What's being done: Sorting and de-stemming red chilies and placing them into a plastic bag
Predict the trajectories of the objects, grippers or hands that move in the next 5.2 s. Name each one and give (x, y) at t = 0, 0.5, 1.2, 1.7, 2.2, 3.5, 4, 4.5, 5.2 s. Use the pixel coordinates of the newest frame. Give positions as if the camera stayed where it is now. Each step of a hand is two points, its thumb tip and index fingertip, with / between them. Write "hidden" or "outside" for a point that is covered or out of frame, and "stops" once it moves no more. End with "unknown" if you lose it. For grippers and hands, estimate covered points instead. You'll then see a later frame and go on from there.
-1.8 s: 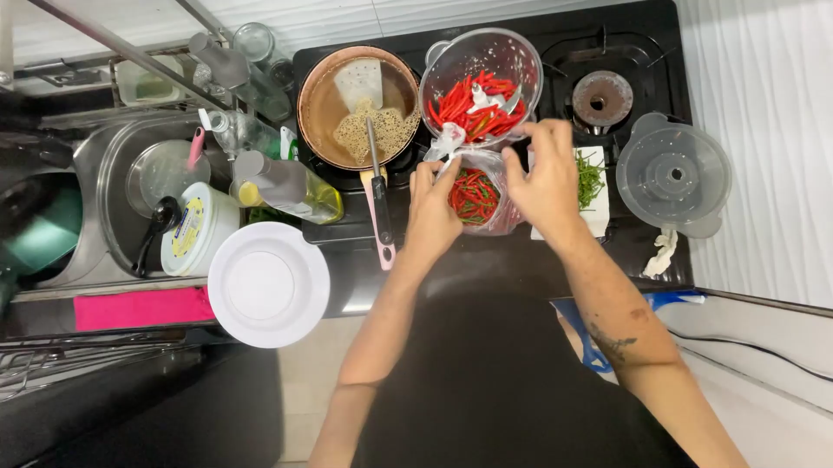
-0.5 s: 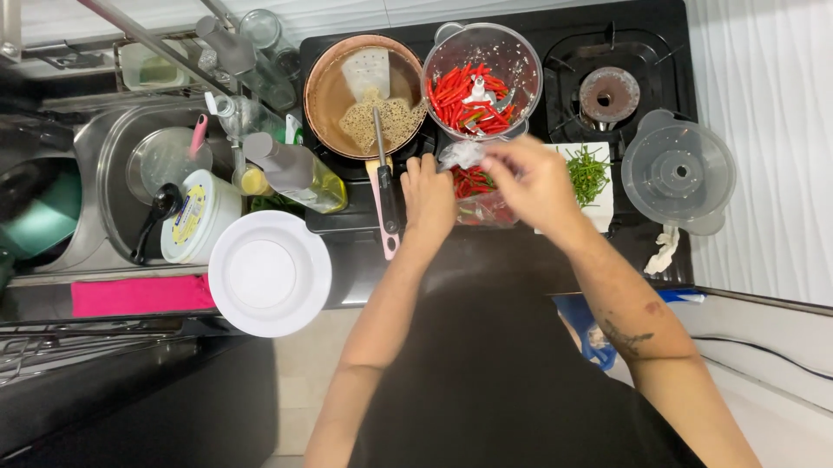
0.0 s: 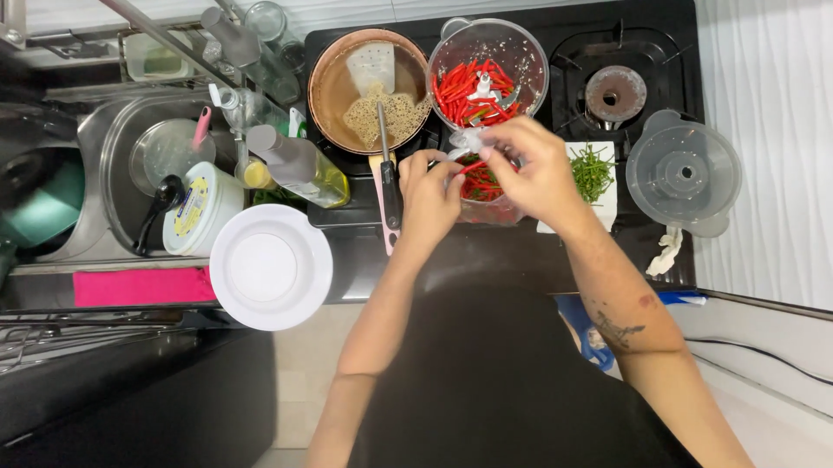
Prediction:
red chili: (472, 166) (470, 165) (520, 144) hidden hidden hidden hidden hidden hidden
red chili: hidden hidden hidden hidden hidden (507, 181) (520, 164) hidden hidden
left hand: (461, 178)/(459, 172) (473, 172)/(476, 160) (514, 151)/(526, 151) (480, 104)/(482, 81) (465, 186)/(472, 179) (501, 193)/(506, 180) (513, 170)/(522, 160) (482, 120)/(495, 98) (478, 190)/(482, 182)
right hand: (481, 150)/(477, 138) (488, 183)/(484, 176) (516, 197)/(517, 192) (599, 165)/(599, 146) (494, 181)/(495, 184) (550, 187)/(553, 159) (554, 177)/(549, 181) (596, 162)/(596, 152) (510, 189)/(510, 176)

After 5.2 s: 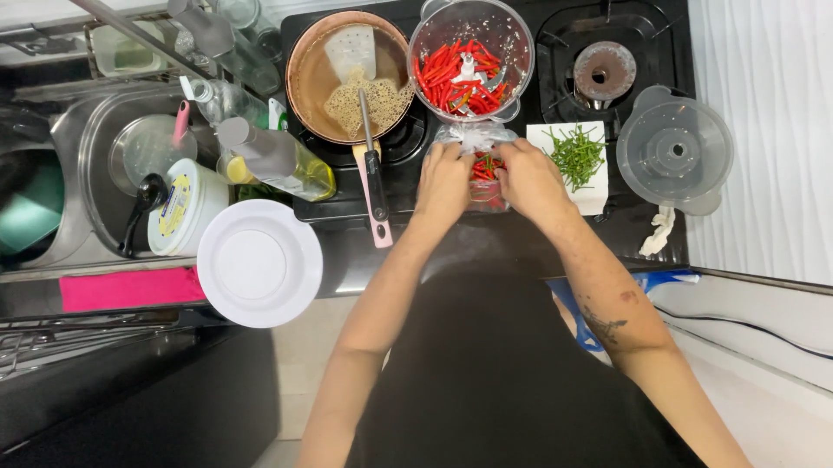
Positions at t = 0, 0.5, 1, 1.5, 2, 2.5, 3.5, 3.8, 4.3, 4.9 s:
red chili: hidden (489, 166) (475, 162) (469, 120) hidden hidden hidden hidden hidden hidden
red chili: hidden hidden hidden hidden hidden (492, 167) (506, 163) (527, 162) (473, 83) hidden
left hand: (466, 175)/(470, 167) (467, 159)/(470, 152) (485, 162)/(476, 135) (488, 118)/(478, 93) (489, 104)/(493, 92) (487, 163)/(489, 145) (491, 150)/(495, 142) (515, 150)/(521, 144) (466, 90)/(475, 73) (460, 187)/(466, 166)
right hand: (499, 173)/(499, 160) (488, 173)/(486, 158) (494, 168)/(491, 159) (554, 140)/(554, 134) (564, 142)/(563, 134) (500, 167)/(496, 157) (521, 170)/(519, 169) (542, 173)/(540, 174) (598, 156)/(594, 147) (482, 186)/(482, 175)

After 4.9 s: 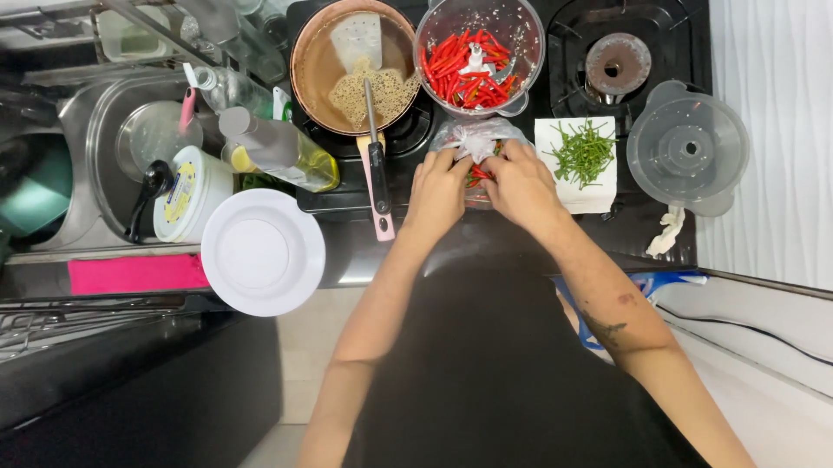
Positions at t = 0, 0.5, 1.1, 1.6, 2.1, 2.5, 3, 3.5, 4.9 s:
red chili: hidden (495, 162) (490, 169) (476, 138) hidden hidden hidden hidden hidden
red chili: hidden hidden (494, 178) (488, 145) (487, 78) (492, 85) (512, 105) hidden hidden
left hand: (465, 183)/(472, 162) (489, 170)/(496, 158) (483, 170)/(489, 170) (468, 146)/(476, 140) (487, 90)/(479, 59) (488, 100)/(494, 101) (508, 123)/(524, 114) (506, 89)/(504, 87) (462, 168)/(465, 162)
right hand: (487, 183)/(487, 171) (502, 172)/(504, 155) (502, 174)/(499, 171) (558, 143)/(557, 137) (593, 152)/(591, 144) (570, 135)/(568, 120) (521, 138)/(516, 134) (582, 139)/(582, 134) (482, 162)/(483, 146)

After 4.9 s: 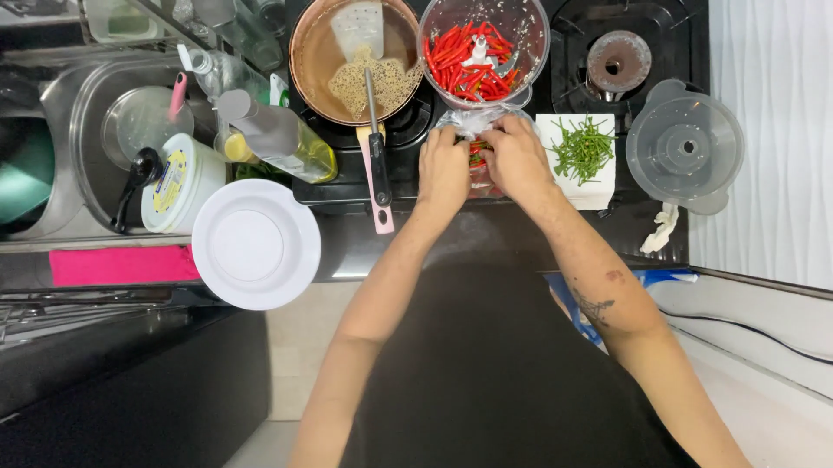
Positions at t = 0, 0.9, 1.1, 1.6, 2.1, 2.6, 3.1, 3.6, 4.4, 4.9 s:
clear plastic bag of chilies: (479, 153) (479, 153) (479, 153) (479, 153) (479, 153) (479, 153) (479, 153) (487, 155) (476, 159) (463, 165)
left hand: (462, 162)/(465, 155) (496, 156)/(501, 144) (500, 157)/(506, 147) (502, 156)/(507, 146) (499, 139)/(506, 133) (480, 141)/(480, 136) (512, 148)/(508, 145) (482, 203)/(480, 198) (451, 190)/(437, 159) (445, 194)/(435, 159)
right hand: (483, 155)/(484, 140) (515, 146)/(513, 140) (520, 144)/(517, 142) (533, 148)/(526, 153) (519, 131)/(514, 134) (504, 109)/(501, 103) (568, 136)/(567, 127) (588, 134)/(587, 124) (474, 196)/(445, 151) (488, 159)/(480, 142)

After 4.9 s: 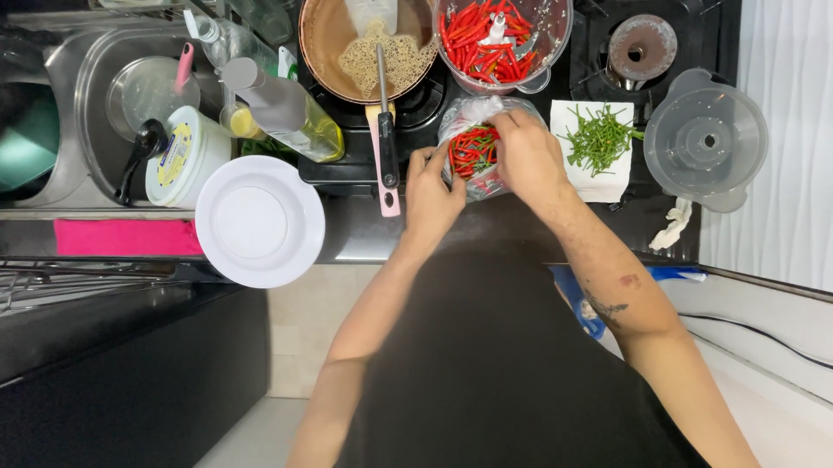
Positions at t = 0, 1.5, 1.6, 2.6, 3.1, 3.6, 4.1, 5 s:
clear plastic bag of chilies: (479, 148) (497, 143) (510, 143) stops
red chili: hidden hidden hidden hidden hidden hidden (504, 137) (580, 128)
left hand: (455, 179)/(447, 142) (479, 163)/(476, 155) (484, 174)/(481, 151) (509, 165)/(493, 153) (509, 122)/(505, 119) (502, 113)/(512, 99) (503, 144)/(506, 132) (575, 127)/(579, 118)
right hand: (502, 144)/(495, 127) (519, 137)/(512, 122) (505, 154)/(503, 137) (505, 156)/(505, 146) (542, 135)/(538, 119) (501, 156)/(499, 130) (515, 135)/(510, 131) (593, 137)/(588, 141)

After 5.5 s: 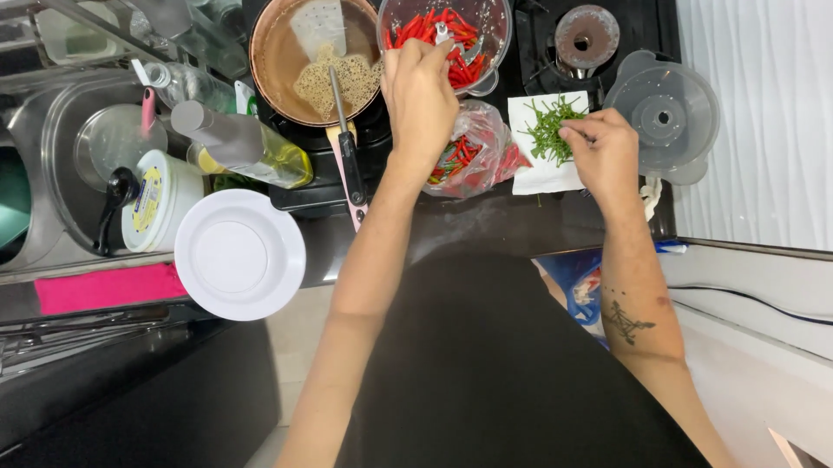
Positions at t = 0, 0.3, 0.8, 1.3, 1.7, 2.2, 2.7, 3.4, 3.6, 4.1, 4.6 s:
clear plastic bag of chilies: (474, 151) (474, 151) (442, 150) stops
left hand: (439, 66)/(448, 41) (424, 108)/(438, 91) (420, 170)/(415, 139) (424, 172)/(419, 134) (413, 165)/(421, 137) (415, 181)/(417, 150) (414, 178)/(417, 148) (429, 167)/(421, 146) (440, 159)/(431, 151) (438, 149)/(432, 139) (454, 149)/(448, 142)
right hand: (564, 129)/(562, 120) (559, 123)/(558, 108) (449, 151)/(430, 132) (452, 163)/(452, 150) (437, 160)/(432, 146) (455, 160)/(454, 147) (450, 161)/(451, 151) (445, 147)/(444, 140) (447, 144)/(445, 141) (441, 147)/(436, 134) (451, 157)/(444, 131)

